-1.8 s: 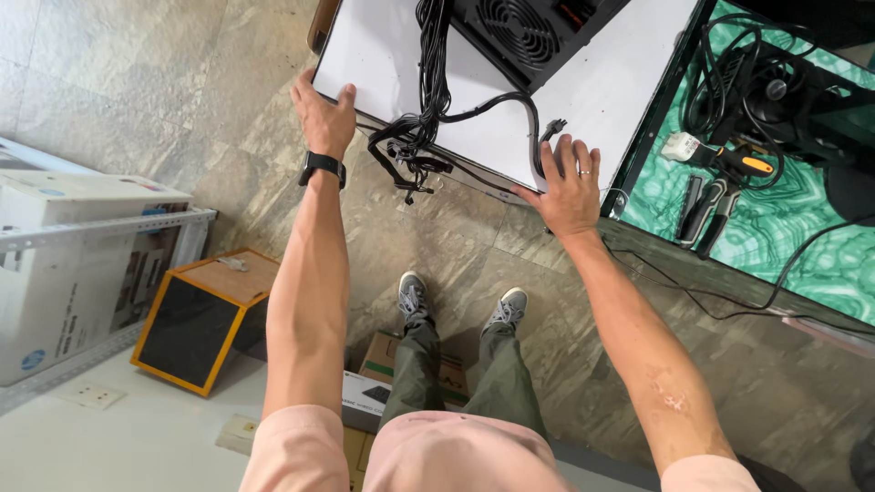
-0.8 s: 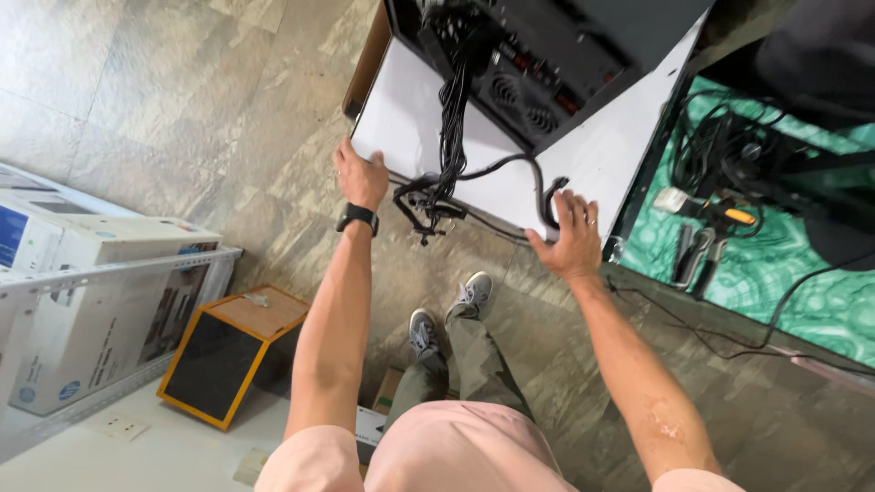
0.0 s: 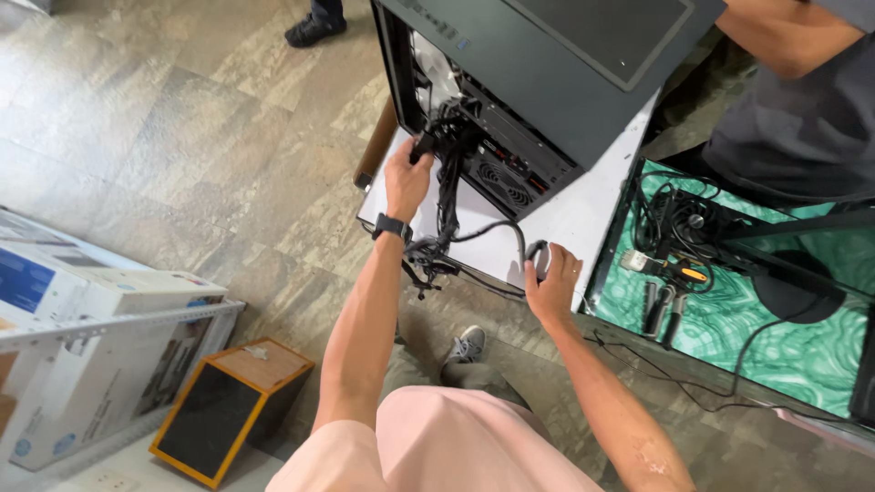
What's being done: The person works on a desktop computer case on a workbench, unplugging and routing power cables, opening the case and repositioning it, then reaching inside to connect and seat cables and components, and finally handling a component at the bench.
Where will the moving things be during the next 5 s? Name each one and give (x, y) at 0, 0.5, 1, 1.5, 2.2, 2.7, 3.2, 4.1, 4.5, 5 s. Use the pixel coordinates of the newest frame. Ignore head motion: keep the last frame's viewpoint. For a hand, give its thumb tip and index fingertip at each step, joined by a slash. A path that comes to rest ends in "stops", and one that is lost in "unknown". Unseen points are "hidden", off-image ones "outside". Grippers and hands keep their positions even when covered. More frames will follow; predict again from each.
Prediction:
bundle of black power cables: (444, 191) (431, 218) (411, 220) (415, 226) (401, 241) (399, 234) (399, 234) (406, 218) (400, 216) (418, 222)
left hand: (434, 143)/(428, 124) (338, 188)/(337, 155) (239, 103)/(257, 99) (227, 121)/(244, 124) (258, 133)/(261, 97) (224, 142)/(238, 125) (217, 122)/(237, 98) (203, 99)/(196, 73) (226, 130)/(202, 66) (181, 19)/(232, 39)
right hand: (523, 256)/(550, 232) (376, 221)/(380, 217) (267, 103)/(282, 118) (271, 131)/(278, 133) (239, 133)/(245, 134) (239, 183)/(251, 176) (285, 178)/(305, 174) (316, 156)/(336, 138) (245, 158)/(293, 149) (241, 161)/(244, 168)

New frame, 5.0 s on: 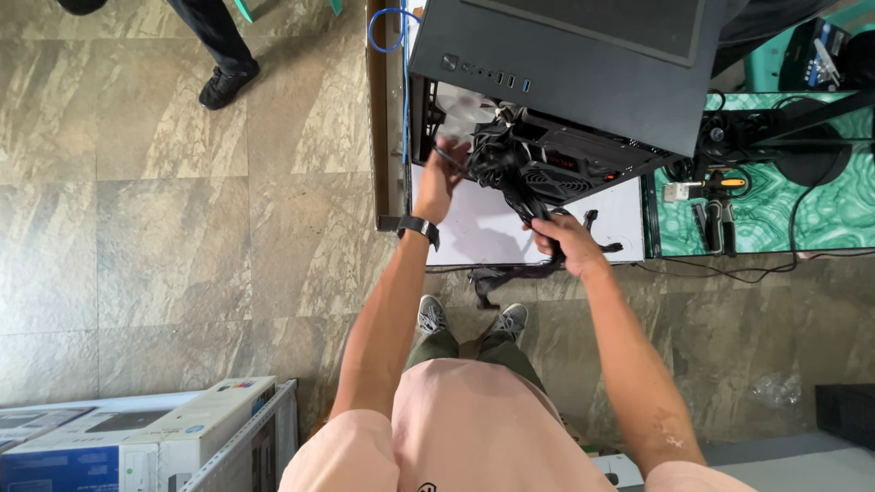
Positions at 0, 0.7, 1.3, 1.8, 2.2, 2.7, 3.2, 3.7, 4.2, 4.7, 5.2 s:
bundle of black power cables: (526, 208) (510, 216) (546, 239) (566, 264) (577, 255) (576, 252) (579, 252) (587, 253) (573, 233) (552, 219) (535, 197)
thick black motherboard power cable: hidden hidden hidden hidden hidden hidden hidden hidden (613, 323) (569, 356) (496, 274)
left hand: (440, 117)/(469, 115) (522, 237)/(528, 208) (607, 283)/(605, 282) (617, 298)/(646, 310) (650, 301)/(647, 304) (645, 317)/(639, 305) (682, 328)/(661, 312) (658, 338)/(654, 317) (619, 328)/(617, 331) (579, 328)/(594, 347) (474, 286)/(491, 268)
right hand: (527, 220)/(518, 225) (528, 216)/(511, 207) (602, 278)/(594, 270) (658, 307)/(643, 297) (642, 330)/(625, 323) (652, 340)/(625, 314) (656, 339)/(643, 336) (653, 354)/(641, 339) (638, 323)/(638, 320) (614, 332)/(604, 319) (539, 306)/(532, 299)

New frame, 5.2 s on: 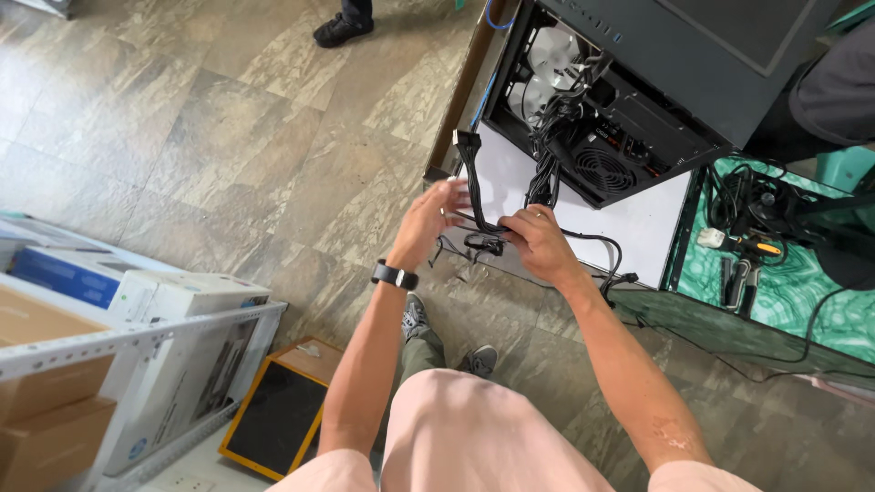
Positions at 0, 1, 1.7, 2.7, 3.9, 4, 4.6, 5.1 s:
black desktop computer case: (643, 82) (643, 82) (643, 82) (643, 82) (668, 76) (662, 80) (637, 126) (641, 129)
bundle of black power cables: (544, 184) (544, 128) stops
thick black motherboard power cable: (473, 184) (453, 94) (548, 26) outside hidden hidden hidden hidden
left hand: (448, 177)/(471, 175) (468, 54)/(448, 47) outside outside outside outside outside outside
right hand: (501, 232)/(496, 220) (436, 122)/(438, 126) (541, 30)/(524, 45) outside outside outside (473, 54)/(499, 47) (493, 89)/(503, 88)

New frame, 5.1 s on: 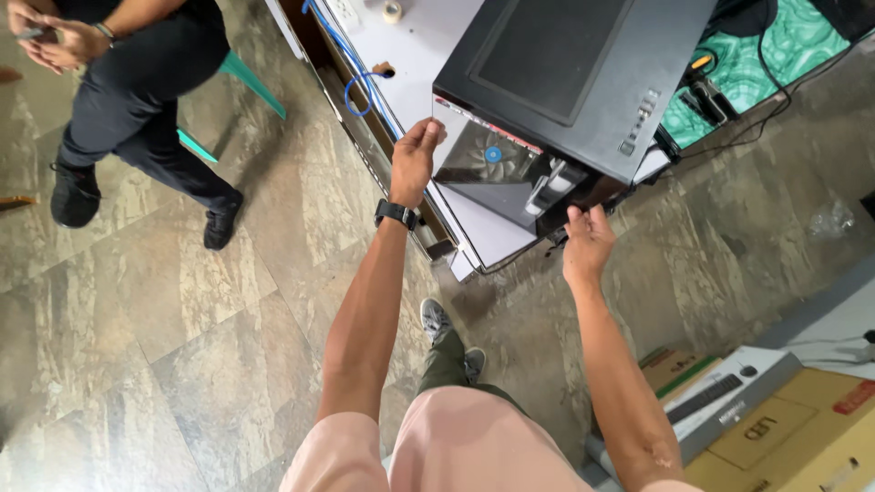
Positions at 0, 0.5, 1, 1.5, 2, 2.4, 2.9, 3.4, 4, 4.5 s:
black desktop computer case: (567, 93) (585, 89) (605, 104) (593, 65) (577, 54) (563, 76) (542, 75) (536, 80) (522, 120) (510, 113)
left hand: (441, 107)/(450, 105) (477, 135)/(487, 133) (522, 142)/(540, 142) (490, 18)/outside outside (488, 39)/outside (487, 71)/(512, 32) (505, 72)/(526, 36) (504, 174)/(515, 163) (491, 164)/(502, 156)
right hand: (570, 195)/(572, 188) (616, 154)/(635, 130) (654, 151)/(666, 152) (493, 160)/(583, 138) (496, 135)/(588, 110) (515, 167)/(610, 131) (560, 177)/(643, 105) (590, 148)/(618, 100) (539, 150)/(545, 145) (557, 88)/(558, 93)

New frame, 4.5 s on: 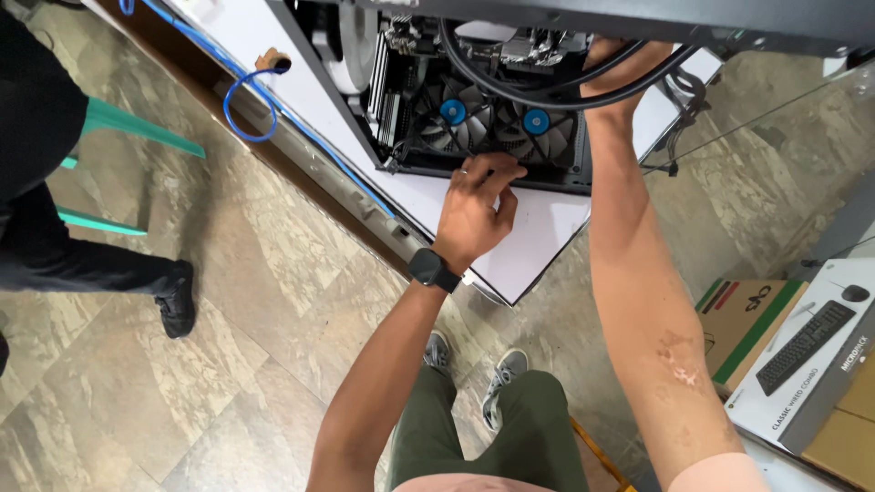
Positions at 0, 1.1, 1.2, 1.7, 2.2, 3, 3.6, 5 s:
black desktop computer case: (506, 75) (525, 57) (522, 64) outside outside outside outside outside
thick black motherboard power cable: hidden (594, 114) (572, 131) (684, 105) (805, 43) outside outside outside
left hand: (502, 192)/(520, 173) (548, 161)/(561, 145) (549, 161)/(562, 147) (643, 44)/outside outside unknown
right hand: outside (600, 97)/(599, 71) (580, 134)/(582, 112) (663, 116)/(695, 90) (786, 54)/(830, 3) outside outside outside

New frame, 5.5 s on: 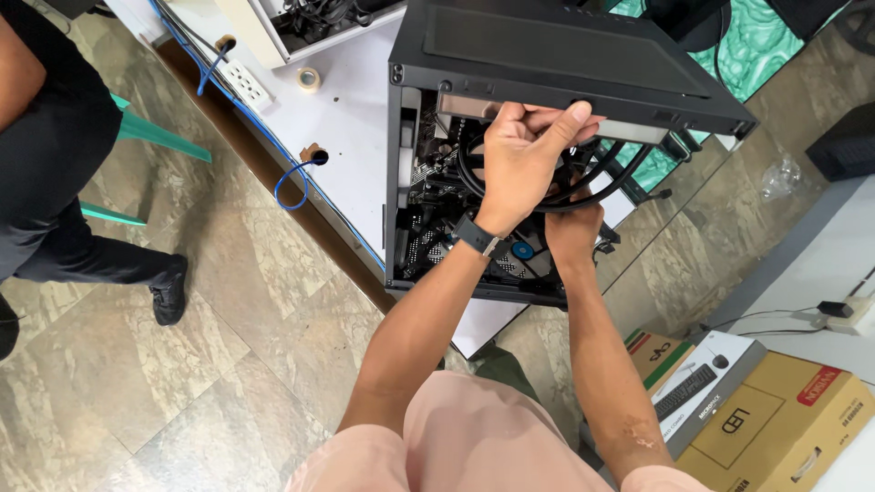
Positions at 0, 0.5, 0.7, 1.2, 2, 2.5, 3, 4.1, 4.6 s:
black desktop computer case: (526, 153) (525, 145) (524, 148) (530, 154) (534, 163) (536, 154) (534, 161) (519, 139) (514, 129)
thick black motherboard power cable: hidden hidden hidden hidden (563, 179) (581, 199) (569, 186) hidden hidden
left hand: (576, 110)/(564, 105) (578, 97)/(566, 91) (574, 100)/(564, 92) (576, 106)/(568, 96) (581, 95)/(575, 81) (583, 87)/(575, 76) (582, 95)/(574, 84) (565, 72)/(556, 69) (564, 72)/(562, 69)
right hand: (550, 185)/(558, 178) (546, 179)/(555, 175) (542, 171)/(554, 165) (544, 171)/(561, 170) (552, 157)/(566, 159) (558, 145)/(559, 129) (555, 138)/(548, 132) (542, 142)/(538, 146) (530, 152)/(530, 149)

